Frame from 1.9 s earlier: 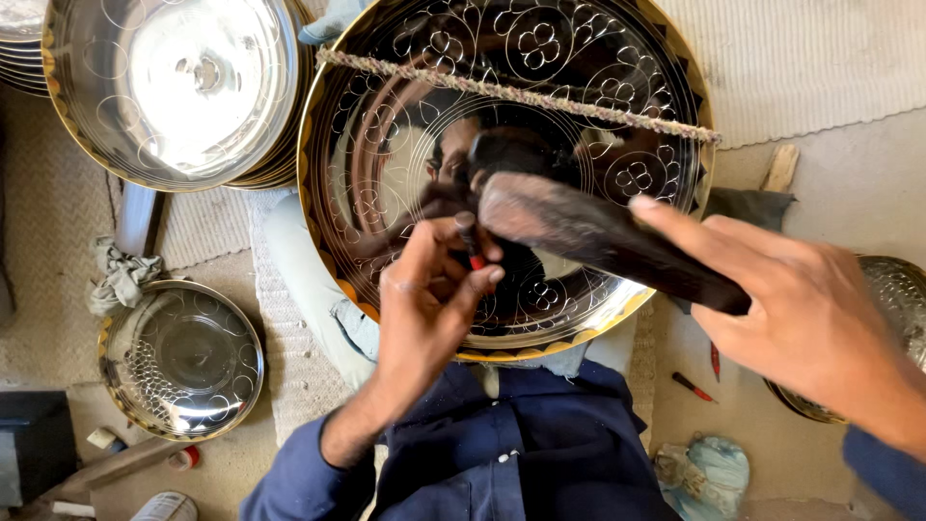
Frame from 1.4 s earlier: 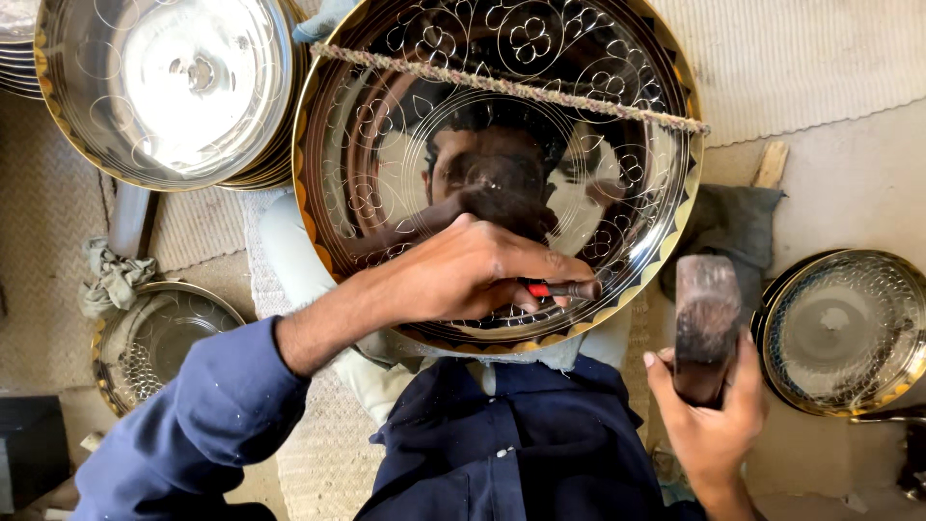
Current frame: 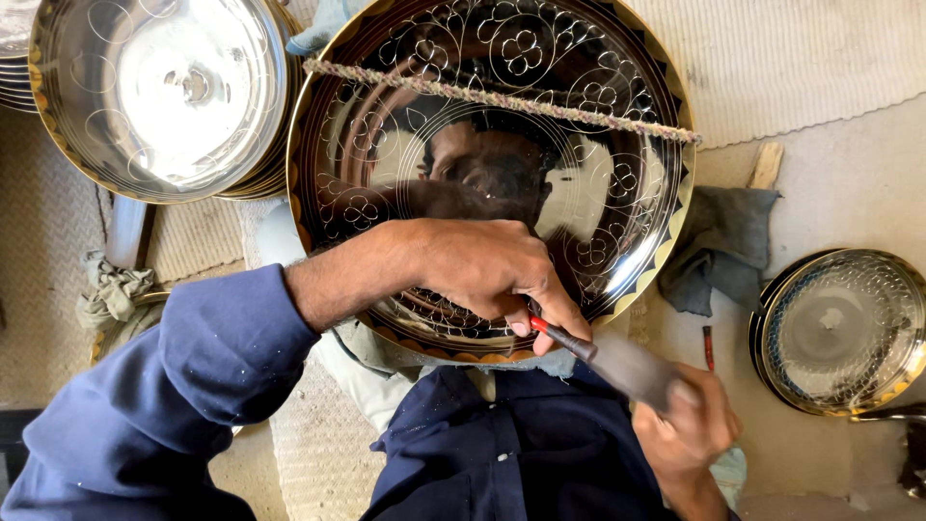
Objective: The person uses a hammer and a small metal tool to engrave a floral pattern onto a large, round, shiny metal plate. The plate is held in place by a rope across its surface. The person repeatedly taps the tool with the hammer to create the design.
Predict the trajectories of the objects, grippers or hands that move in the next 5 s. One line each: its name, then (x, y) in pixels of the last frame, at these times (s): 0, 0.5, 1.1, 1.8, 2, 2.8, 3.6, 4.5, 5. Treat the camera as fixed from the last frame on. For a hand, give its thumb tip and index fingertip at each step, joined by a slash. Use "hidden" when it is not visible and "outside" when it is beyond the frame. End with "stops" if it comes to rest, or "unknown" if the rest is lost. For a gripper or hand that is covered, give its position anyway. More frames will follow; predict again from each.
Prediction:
dark wooden mallet: (641, 376) (679, 302) (575, 228) (635, 211) (631, 211) (598, 235) (729, 294) (588, 166) (626, 244)
small metal chisel with red band: (558, 336) (547, 283) (458, 260) (500, 249) (504, 252) (502, 254) (477, 254) (462, 264) (514, 264)
left hand: (529, 332)/(594, 342) (513, 288)/(569, 265) (475, 265)/(454, 215) (485, 266)/(506, 218) (482, 274)/(511, 235) (491, 270)/(512, 228) (495, 275)/(480, 232) (489, 279)/(453, 244) (510, 284)/(516, 227)
right hand: (657, 382)/(695, 385) (660, 339)/(712, 288) (699, 269)/(617, 177) (705, 260)/(709, 170) (690, 281)/(665, 208) (684, 289)/(654, 197) (645, 312)/(691, 274) (688, 272)/(656, 195) (701, 300)/(670, 193)

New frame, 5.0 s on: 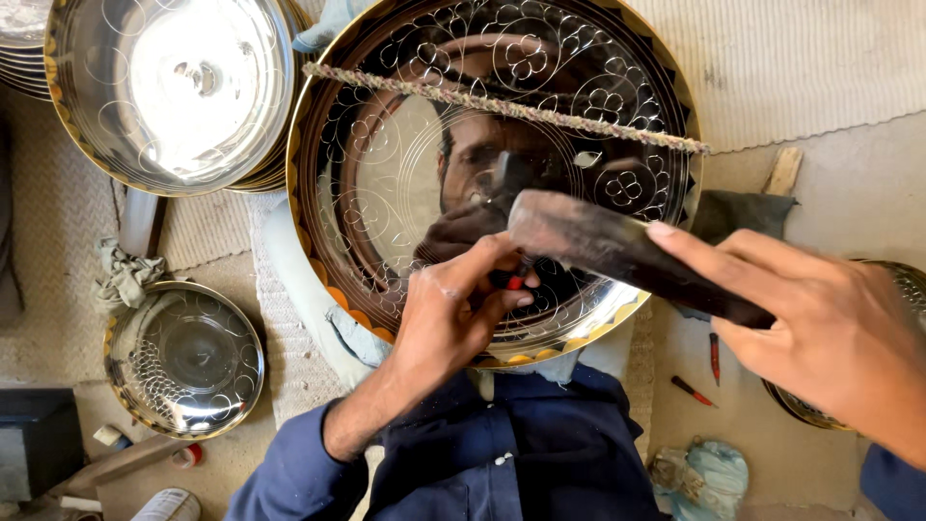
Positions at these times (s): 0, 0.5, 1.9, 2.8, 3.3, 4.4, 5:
dark wooden mallet: (634, 256) (741, 301) (754, 333) (684, 265) (677, 175) (636, 262) (691, 320)
small metal chisel with red band: (519, 275) (567, 300) (566, 304) (533, 275) (474, 265) (537, 278) (580, 301)
left hand: (514, 295)/(522, 238) (539, 320)/(589, 277) (535, 317)/(592, 284) (500, 293)/(541, 246) (498, 284)/(469, 248) (520, 291)/(553, 254) (547, 309)/(609, 289)
right hand: (709, 316)/(681, 208) (694, 363)/(741, 291) (681, 373)/(741, 340) (701, 327)/(736, 241) (708, 283)/(726, 178) (719, 327)/(684, 242) (676, 375)/(729, 312)

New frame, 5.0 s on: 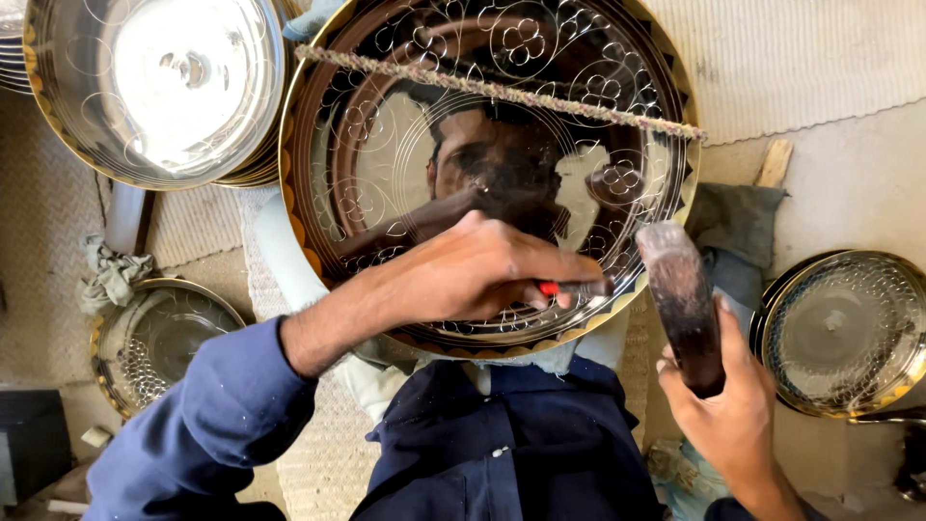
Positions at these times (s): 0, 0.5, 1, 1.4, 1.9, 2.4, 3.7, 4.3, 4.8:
dark wooden mallet: (683, 308) (665, 346) (714, 254) (644, 214) (829, 181) (613, 204) (794, 317) (736, 367) (824, 295)
small metal chisel with red band: (573, 288) (575, 314) (541, 262) (508, 249) (534, 255) (485, 243) (571, 287) (558, 221) (582, 240)
left hand: (540, 297)/(602, 276) (534, 307)/(614, 308) (504, 278)/(556, 236) (502, 269)/(513, 223) (500, 276)/(546, 227) (485, 263)/(490, 220) (513, 283)/(600, 275) (541, 251)/(559, 193) (563, 264)/(602, 211)
right hand: (668, 363)/(720, 300) (674, 371)/(716, 361) (695, 307)/(765, 231) (694, 285)/(700, 180) (720, 278)/(776, 221) (707, 278)/(676, 177) (702, 340)/(765, 313) (622, 335)/(655, 326) (697, 342)/(825, 303)

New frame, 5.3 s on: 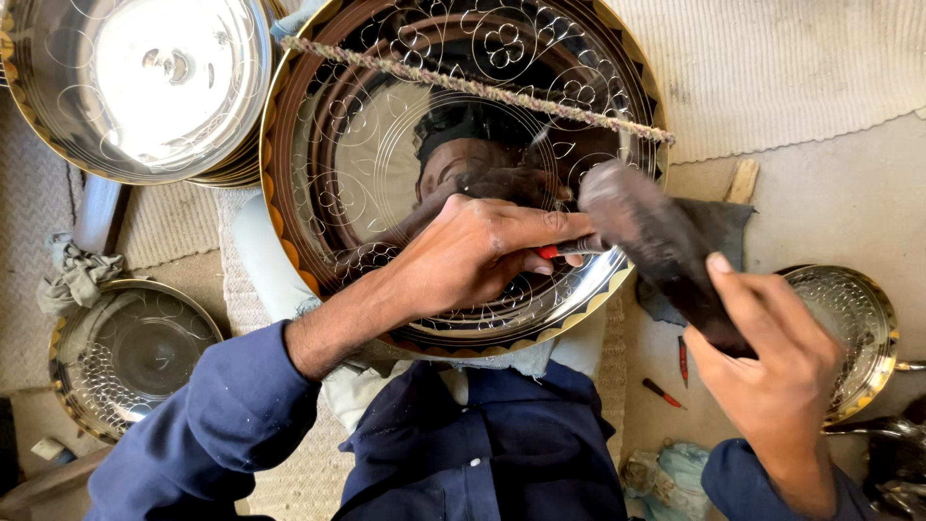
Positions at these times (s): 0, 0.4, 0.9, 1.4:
dark wooden mallet: (666, 258) (670, 278) (721, 327) (655, 287)
small metal chisel with red band: (570, 247) (574, 260) (581, 289) (573, 268)
left hand: (547, 268)/(599, 223) (545, 271)/(615, 239) (529, 282)/(619, 275) (531, 273)/(605, 246)
right hand: (701, 315)/(743, 263) (688, 338)/(746, 273) (653, 356)/(733, 324) (674, 335)/(737, 276)

